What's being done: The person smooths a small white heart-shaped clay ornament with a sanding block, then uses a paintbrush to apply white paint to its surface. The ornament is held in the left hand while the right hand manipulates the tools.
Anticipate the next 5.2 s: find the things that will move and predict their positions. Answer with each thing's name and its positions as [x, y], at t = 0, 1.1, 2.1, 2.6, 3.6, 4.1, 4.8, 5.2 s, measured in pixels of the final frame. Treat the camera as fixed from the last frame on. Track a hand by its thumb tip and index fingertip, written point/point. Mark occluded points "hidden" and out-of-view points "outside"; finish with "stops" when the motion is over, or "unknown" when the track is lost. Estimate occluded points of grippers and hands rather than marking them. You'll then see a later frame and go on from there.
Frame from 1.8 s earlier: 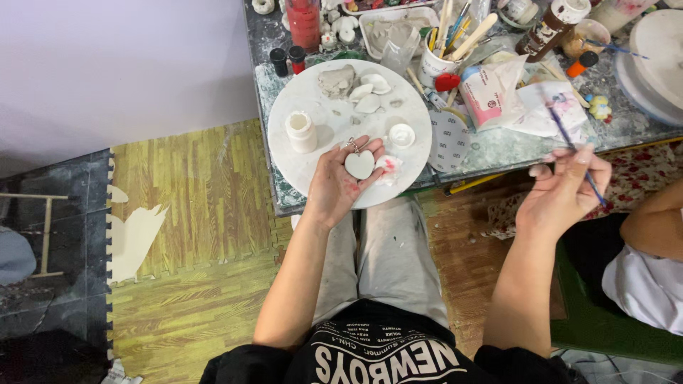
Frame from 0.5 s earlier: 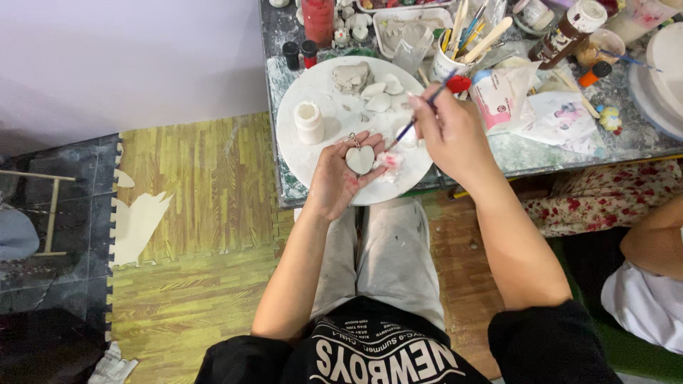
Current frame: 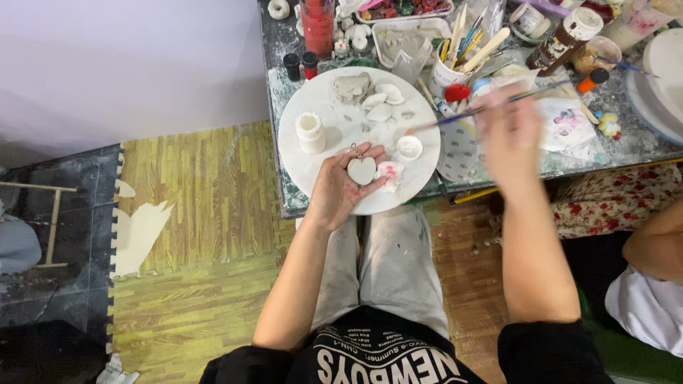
white heart-shaped clay ornament: [362, 171] [377, 160] [376, 163] stops
blue-handled paintbrush: [489, 105] [424, 30] [429, 32] [432, 34] [426, 36] [444, 0] outside [476, 6]
left hand: [341, 153]/[368, 146] [355, 145]/[380, 137] [355, 148]/[381, 138] stops
right hand: [490, 95]/[490, 101] [424, 16]/[427, 24] [433, 19]/[432, 25] [430, 19]/[437, 29] [425, 21]/[431, 27] outside outside outside

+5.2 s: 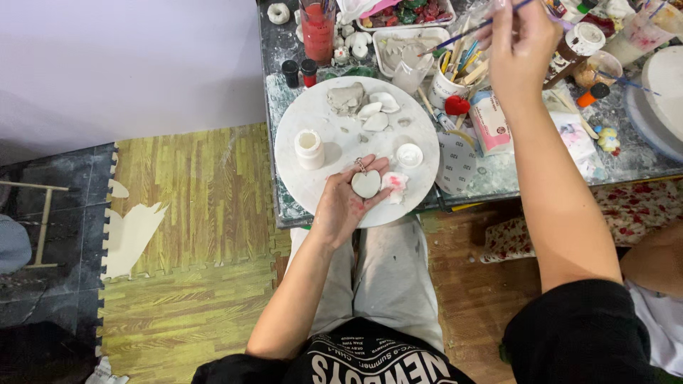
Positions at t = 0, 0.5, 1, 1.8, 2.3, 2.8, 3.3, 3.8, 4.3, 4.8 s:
blue-handled paintbrush: [475, 28] [520, 110] [426, 181] [435, 178] [426, 195] [444, 175] [443, 190] [430, 190] [437, 168] [426, 191]
left hand: [347, 170]/[373, 157] [340, 173]/[368, 158] [335, 174]/[362, 160] [335, 172]/[363, 160] [337, 173]/[364, 160] [338, 176]/[365, 161] [333, 171]/[362, 161] stops
right hand: [502, 5]/[492, 10] [545, 99]/[525, 110] [443, 166]/[445, 176] [459, 159]/[461, 175] [454, 185]/[450, 192] [469, 159]/[465, 169] [463, 179]/[456, 187] [452, 182]/[442, 187] [457, 143]/[458, 160] [444, 181]/[443, 186]

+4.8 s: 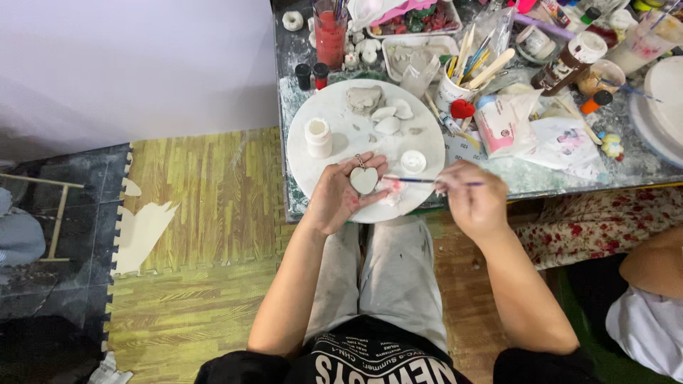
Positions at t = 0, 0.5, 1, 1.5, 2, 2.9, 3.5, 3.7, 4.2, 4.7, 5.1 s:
white heart-shaped clay ornament: [364, 180] [363, 180] [363, 179] [363, 179] [364, 179] [362, 186] [375, 188] stops
blue-handled paintbrush: [432, 181] [431, 179] [431, 180] [431, 160] [427, 179] [508, 176] [481, 174] [463, 171] [449, 175] [484, 154] [483, 196]
left hand: [345, 161]/[373, 154] [343, 160]/[372, 156] [344, 160]/[373, 154] [344, 159]/[373, 154] [344, 160]/[372, 154] [342, 166]/[371, 159] [355, 168]/[382, 162] stops
right hand: [450, 171]/[449, 176] [437, 174]/[435, 177] [424, 177]/[420, 180] [432, 153]/[427, 163] [424, 173]/[421, 180] [516, 168]/[498, 171] [475, 165]/[473, 171] [456, 163]/[456, 168] [441, 167]/[445, 171] [486, 144]/[477, 154] [487, 190]/[476, 190]

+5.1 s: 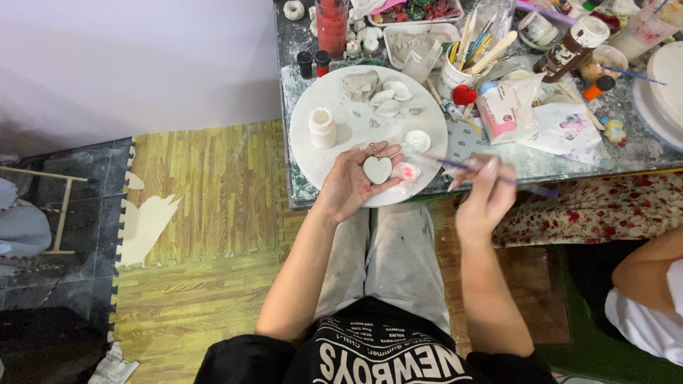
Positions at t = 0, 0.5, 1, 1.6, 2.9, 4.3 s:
blue-handled paintbrush: [486, 174] [414, 205] [417, 202] [417, 203] [432, 207] [423, 199]
left hand: [355, 145]/[387, 144] [346, 141]/[388, 144] [345, 140]/[388, 142] stops
right hand: [490, 167]/[478, 168] [407, 200]/[406, 198] [412, 198]/[411, 199] [412, 200]/[409, 198] [425, 201]/[419, 196] [418, 194]/[412, 192]

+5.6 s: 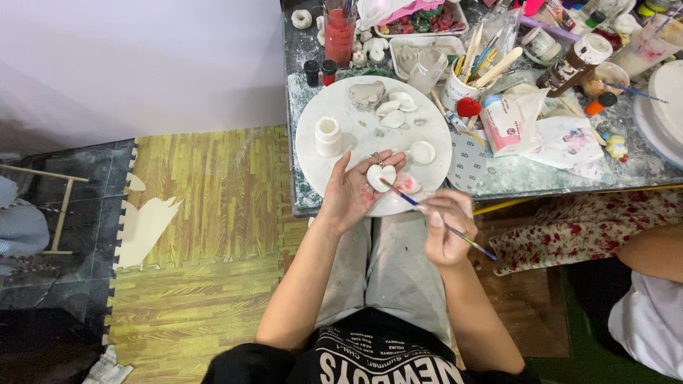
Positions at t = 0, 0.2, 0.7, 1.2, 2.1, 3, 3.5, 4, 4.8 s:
white heart-shaped clay ornament: [381, 177] [381, 178] [381, 178] [382, 178] [382, 180] [381, 180] [379, 179] [379, 177] [380, 160]
blue-handled paintbrush: [438, 219] [423, 214] [429, 217] [437, 226] [432, 218] [458, 221] [425, 221] [414, 230] [460, 167]
left hand: [346, 149]/[391, 151] [346, 149]/[392, 151] [347, 149]/[392, 151] [349, 150]/[393, 152] [350, 151]/[393, 152] [349, 151]/[393, 151] [349, 154]/[388, 149] [348, 153]/[386, 151] [351, 133]/[389, 132]
right hand: [430, 209]/[423, 209] [419, 208]/[413, 206] [425, 206]/[419, 205] [428, 212]/[419, 211] [426, 209]/[420, 208] [462, 217]/[450, 215] [420, 219]/[418, 216] [412, 223]/[410, 224] [453, 157]/[452, 165]

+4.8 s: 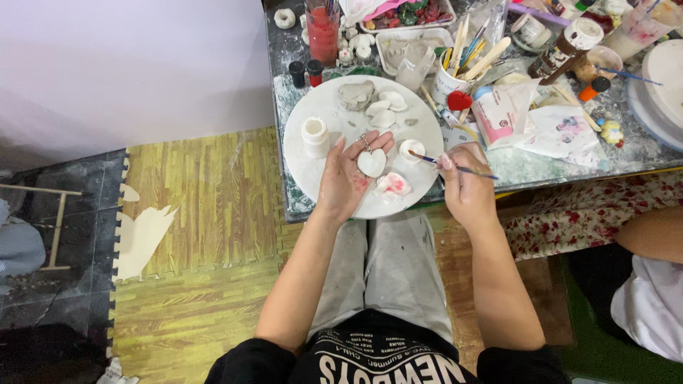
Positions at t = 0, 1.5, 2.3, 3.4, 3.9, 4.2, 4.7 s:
blue-handled paintbrush: [452, 165] [411, 213] [423, 214] [424, 215] [428, 218] [428, 204] [432, 210]
right hand: [445, 156]/[444, 163] [409, 205]/[405, 204] [415, 205]/[410, 201] [420, 206]/[413, 205] [425, 206]/[418, 206] [428, 201]/[421, 199] [429, 204]/[420, 201]

